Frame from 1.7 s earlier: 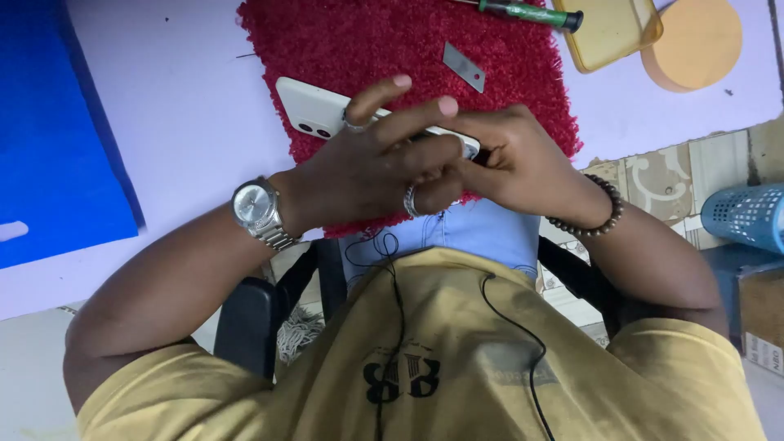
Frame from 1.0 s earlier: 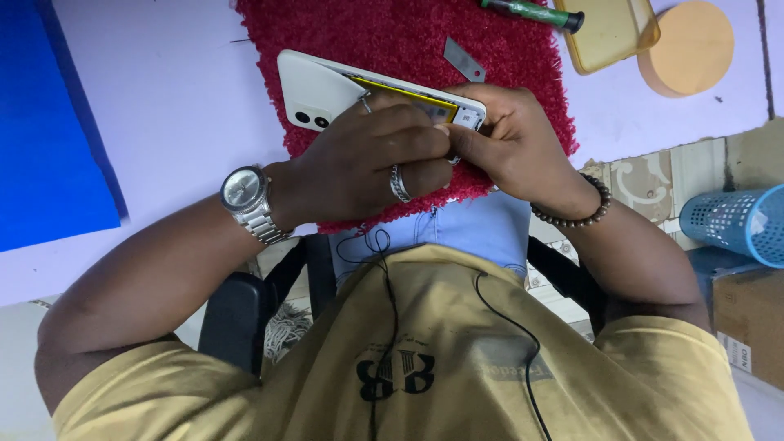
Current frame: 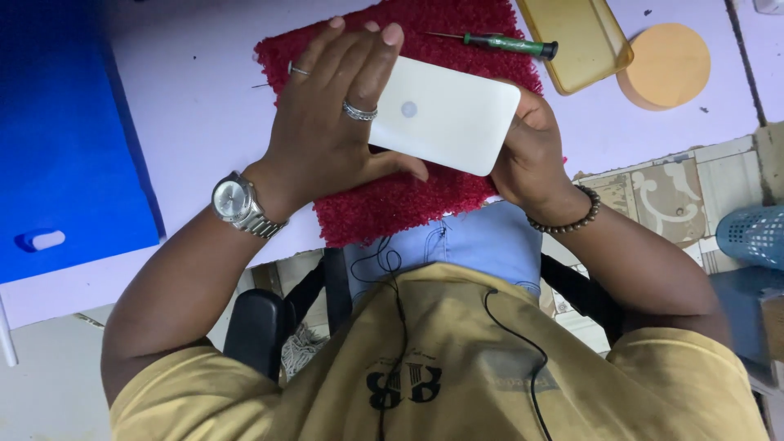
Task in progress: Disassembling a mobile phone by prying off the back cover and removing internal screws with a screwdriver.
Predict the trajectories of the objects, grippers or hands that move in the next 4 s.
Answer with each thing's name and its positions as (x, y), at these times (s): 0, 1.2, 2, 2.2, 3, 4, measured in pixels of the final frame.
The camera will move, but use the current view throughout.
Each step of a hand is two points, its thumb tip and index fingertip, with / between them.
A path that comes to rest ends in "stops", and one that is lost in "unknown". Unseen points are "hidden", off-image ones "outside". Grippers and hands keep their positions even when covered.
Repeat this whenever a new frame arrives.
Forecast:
white phone body: (410, 113) (403, 129) (429, 137) (442, 132) (405, 150) (399, 154)
white phone back cover: (419, 113) (410, 130) (445, 130) (457, 128) (432, 161) (429, 159)
left hand: (439, 183)/(394, 41) (425, 200)/(352, 56) (433, 198)/(362, 42) (433, 190)/(397, 65) (426, 175)/(423, 72) (411, 140)/(413, 75)
right hand: (488, 108)/(465, 95) (458, 129)/(458, 100) (439, 161)/(455, 82) (457, 132)/(483, 67) (453, 114)/(442, 85) (447, 134)/(426, 104)

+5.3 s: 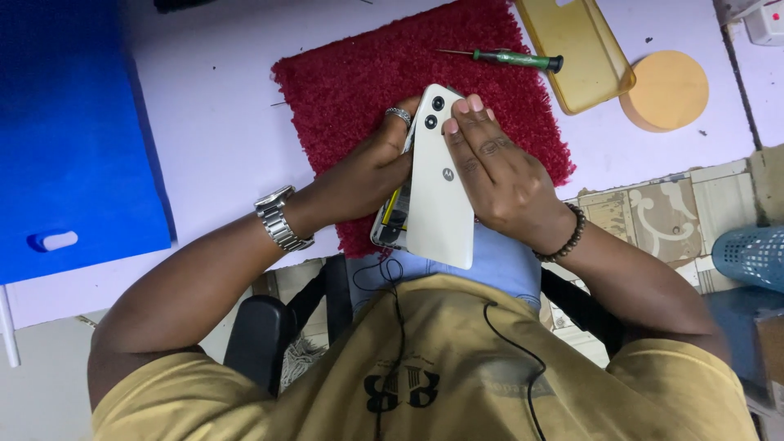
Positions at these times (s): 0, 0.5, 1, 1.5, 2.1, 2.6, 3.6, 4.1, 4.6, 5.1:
white phone back cover: (445, 176) (447, 178) (447, 178) (427, 179) (423, 188) (422, 189) (422, 187) (414, 182) (408, 176) (406, 170)
left hand: (414, 159)/(435, 96) (417, 151)/(438, 93) (419, 149)/(437, 96) (427, 152)/(433, 101) (435, 177)/(438, 110) (431, 157)/(443, 109) (438, 167)/(453, 88) (434, 169)/(434, 88) (432, 166)/(429, 84) (436, 166)/(425, 84)
right hand: (455, 148)/(442, 121) (456, 147)/(444, 121) (453, 148)/(443, 122) (441, 158)/(485, 91) (456, 165)/(481, 117) (469, 149)/(484, 121) (469, 145)/(482, 128) (480, 141)/(480, 130) (475, 146)/(479, 133) (465, 144)/(480, 136)

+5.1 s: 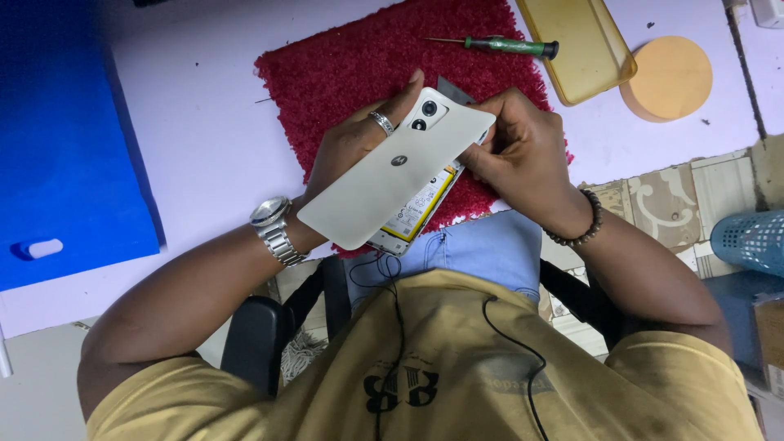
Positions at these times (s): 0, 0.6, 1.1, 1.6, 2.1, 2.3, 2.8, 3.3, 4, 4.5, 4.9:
white phone back cover: (396, 165) (394, 163) (391, 159) (390, 155) (391, 156) (391, 152) (387, 148) (411, 178) (426, 194) (446, 209) (636, 86)
left hand: (427, 161)/(413, 75) (425, 156)/(418, 77) (421, 155)/(426, 97) (420, 145)/(424, 90) (420, 144)/(424, 94) (422, 143)/(423, 93) (421, 140)/(423, 87) (411, 144)/(422, 71) (442, 175)/(443, 93) (439, 187)/(450, 104) (439, 178)/(444, 106)
right hand: (456, 137)/(472, 128) (456, 139)/(474, 130) (453, 141)/(469, 130) (449, 141)/(467, 128) (449, 140)/(470, 133) (446, 138)/(468, 130) (439, 139)/(476, 134) (465, 127)/(475, 117) (439, 143)/(447, 100) (459, 137)/(465, 96) (508, 108)/(488, 85)

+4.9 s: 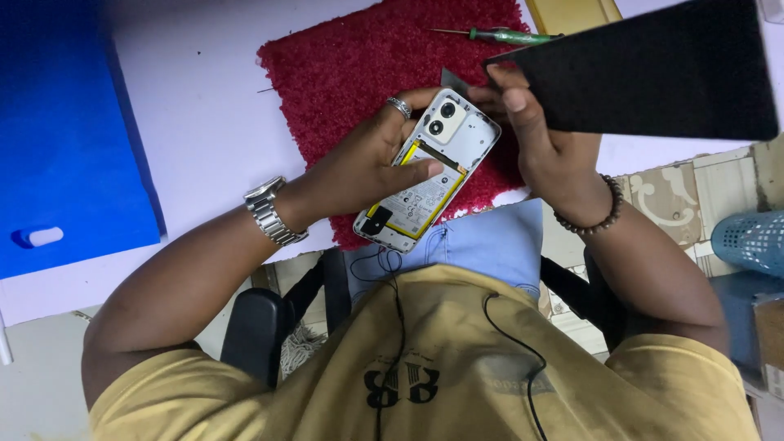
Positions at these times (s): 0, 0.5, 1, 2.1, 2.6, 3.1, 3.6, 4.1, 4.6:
white phone body: (426, 169) (429, 168) (425, 162) (411, 169) (406, 167) (386, 160) (396, 153) (422, 97) (403, 67)
white phone back cover: (643, 74) (608, 24) (656, 6) (302, 85) stops
green-handled precision screwdriver: (510, 37) (510, 37) (510, 37) hidden (497, 7) (513, 85) (513, 94) (549, 65) (593, 77)
left hand: (441, 168)/(446, 96) (442, 167)/(446, 95) (433, 142)/(439, 89) (430, 139)/(440, 98) (440, 168)/(442, 116) (478, 257)/(513, 164) (427, 176)/(398, 100) (455, 91)/(429, 71) (372, 13)/(436, 24)
right hand: (512, 98)/(491, 75) (555, 54)/(500, 68) (560, 49)/(496, 54) (401, 36)/outside (505, 23)/(502, 18) (507, 92)/(509, 106) (521, 108)/(524, 88) (554, 86)/(562, 64) (618, 88)/(651, 83)

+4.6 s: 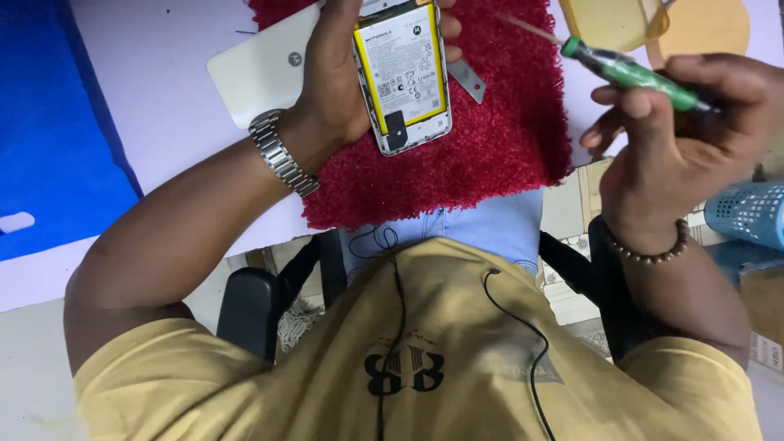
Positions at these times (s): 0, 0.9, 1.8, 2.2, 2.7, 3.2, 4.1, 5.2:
green-handled precision screwdriver: (619, 70) (514, 142) (506, 131) (520, 118) (521, 121) (520, 124) stops
left hand: outside outside/(423, 9) stops
right hand: (648, 86)/(685, 79) (535, 150)/(546, 167) (486, 137)/(504, 145) (522, 125)/(546, 106) (495, 142)/(551, 100) (509, 143)/(542, 118) (537, 134)/(546, 111) (527, 128)/(552, 119)

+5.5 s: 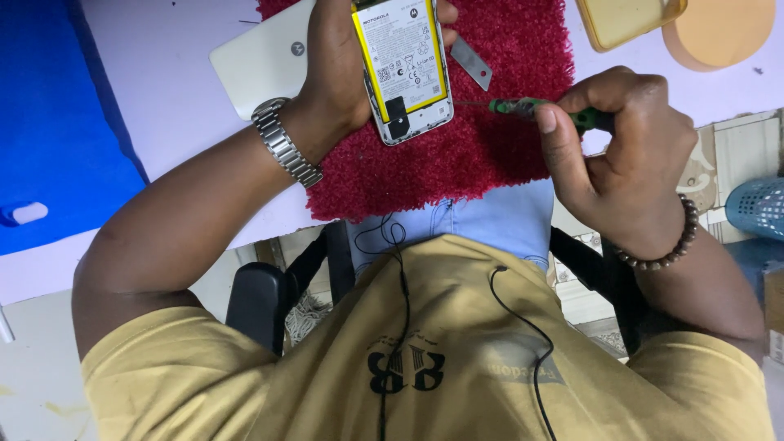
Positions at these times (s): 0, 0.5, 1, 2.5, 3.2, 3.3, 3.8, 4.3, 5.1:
green-handled precision screwdriver: (539, 111) (529, 117) (543, 105) (591, 94) (526, 111) (515, 114) (498, 116) stops
right hand: (546, 110)/(574, 104) (537, 114)/(554, 121) (553, 104)/(574, 104) (473, 100)/(493, 97) (537, 105)/(531, 109) (529, 111)/(523, 114) (510, 119)/(510, 118) (510, 120)/(505, 120) (512, 127)/(509, 127)

